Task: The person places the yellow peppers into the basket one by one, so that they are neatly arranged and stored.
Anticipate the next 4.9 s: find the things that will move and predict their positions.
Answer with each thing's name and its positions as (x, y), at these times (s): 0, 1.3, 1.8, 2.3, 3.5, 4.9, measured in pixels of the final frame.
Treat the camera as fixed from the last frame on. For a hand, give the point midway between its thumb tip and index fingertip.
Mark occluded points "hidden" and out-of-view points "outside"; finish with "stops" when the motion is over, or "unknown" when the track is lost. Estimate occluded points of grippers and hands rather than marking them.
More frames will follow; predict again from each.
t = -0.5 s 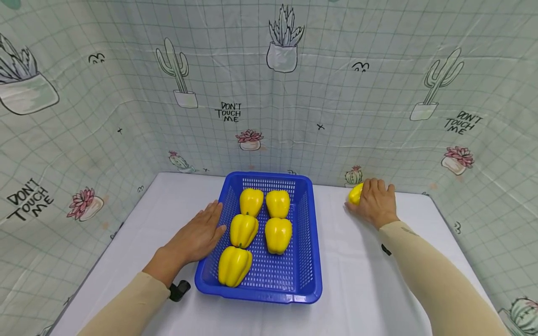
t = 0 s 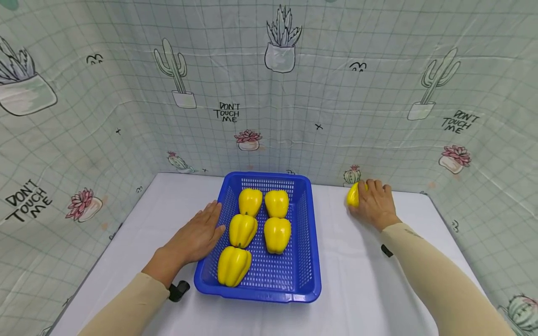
yellow bell pepper: (356, 195) (354, 200) (346, 199) (328, 199) (275, 260) hidden
right hand: (356, 194) (355, 200) (347, 200) (329, 200) (275, 260) unknown

